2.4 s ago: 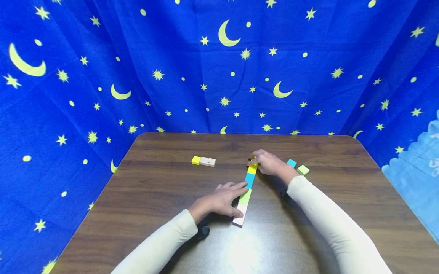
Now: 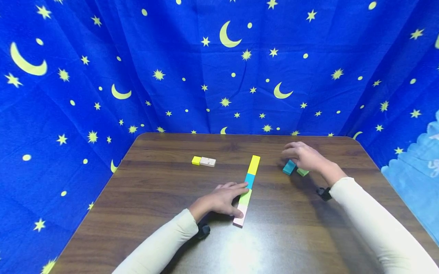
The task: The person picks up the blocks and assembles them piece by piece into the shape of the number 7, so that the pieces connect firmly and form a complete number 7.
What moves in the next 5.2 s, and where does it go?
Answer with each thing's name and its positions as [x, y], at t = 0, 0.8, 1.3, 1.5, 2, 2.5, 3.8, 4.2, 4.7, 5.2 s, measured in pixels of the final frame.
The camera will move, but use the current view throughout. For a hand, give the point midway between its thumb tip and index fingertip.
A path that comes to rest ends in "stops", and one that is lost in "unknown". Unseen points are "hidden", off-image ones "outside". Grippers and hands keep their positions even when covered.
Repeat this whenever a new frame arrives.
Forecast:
small light green block: [303, 172] [302, 172] [305, 173] [305, 173] [306, 173] [307, 170] [279, 146] [265, 150] [260, 152] [257, 151]
right hand: [286, 157] [302, 170] [303, 174] [303, 173] [304, 173] [304, 170] [278, 146] [264, 148] [260, 152] [256, 151]

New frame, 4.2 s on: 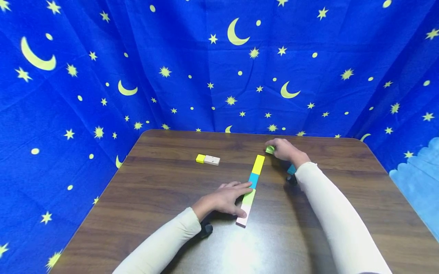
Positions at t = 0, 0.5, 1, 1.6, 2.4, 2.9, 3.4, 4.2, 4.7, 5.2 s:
small light green block: [270, 150] [265, 152] [262, 151] stops
right hand: [270, 148] [265, 152] [261, 151] [260, 152] [260, 152] [260, 152] [262, 152] [295, 167] [293, 169] [286, 167]

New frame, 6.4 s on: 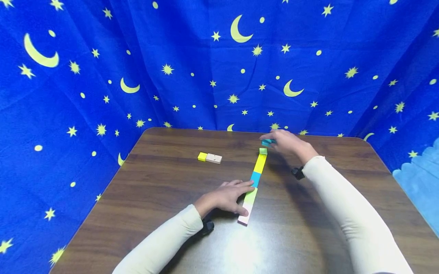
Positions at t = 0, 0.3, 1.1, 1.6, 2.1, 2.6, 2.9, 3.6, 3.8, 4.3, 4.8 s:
teal block: [268, 142] [252, 140] [239, 149] [243, 149] [245, 148] [247, 149] [249, 149] stops
right hand: [263, 143] [248, 140] [236, 149] [241, 149] [243, 149] [246, 148] [247, 149] [249, 146] [254, 144] [259, 146] [255, 149]

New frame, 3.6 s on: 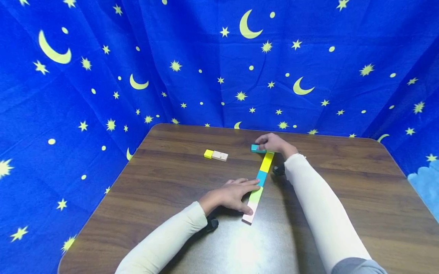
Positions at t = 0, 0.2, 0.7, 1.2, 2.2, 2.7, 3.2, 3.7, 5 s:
right hand: [256, 145] [261, 142] [266, 144] [263, 148] [264, 153] stops

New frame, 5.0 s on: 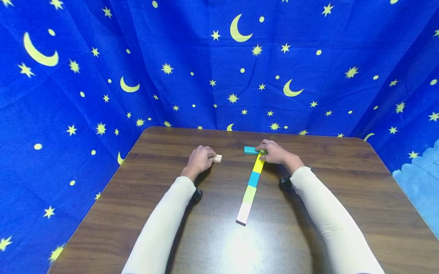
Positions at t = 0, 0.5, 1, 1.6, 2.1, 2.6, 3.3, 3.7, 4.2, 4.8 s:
pale pink block: [215, 158] [222, 157] [228, 155] [233, 153] [233, 152] [237, 151] stops
left hand: [213, 158] [219, 157] [225, 155] [229, 152] [231, 152] [234, 151] [236, 150] [236, 150] [233, 145] [202, 152]

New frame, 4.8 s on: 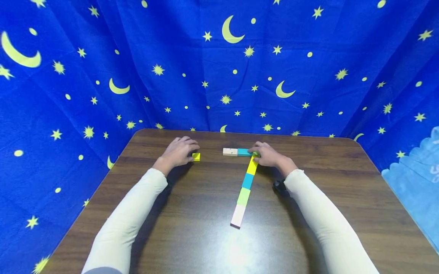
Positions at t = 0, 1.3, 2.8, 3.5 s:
small yellow block: [196, 157] [203, 154] [218, 152] [219, 152]
left hand: [195, 154] [201, 154] [216, 152] [217, 151]

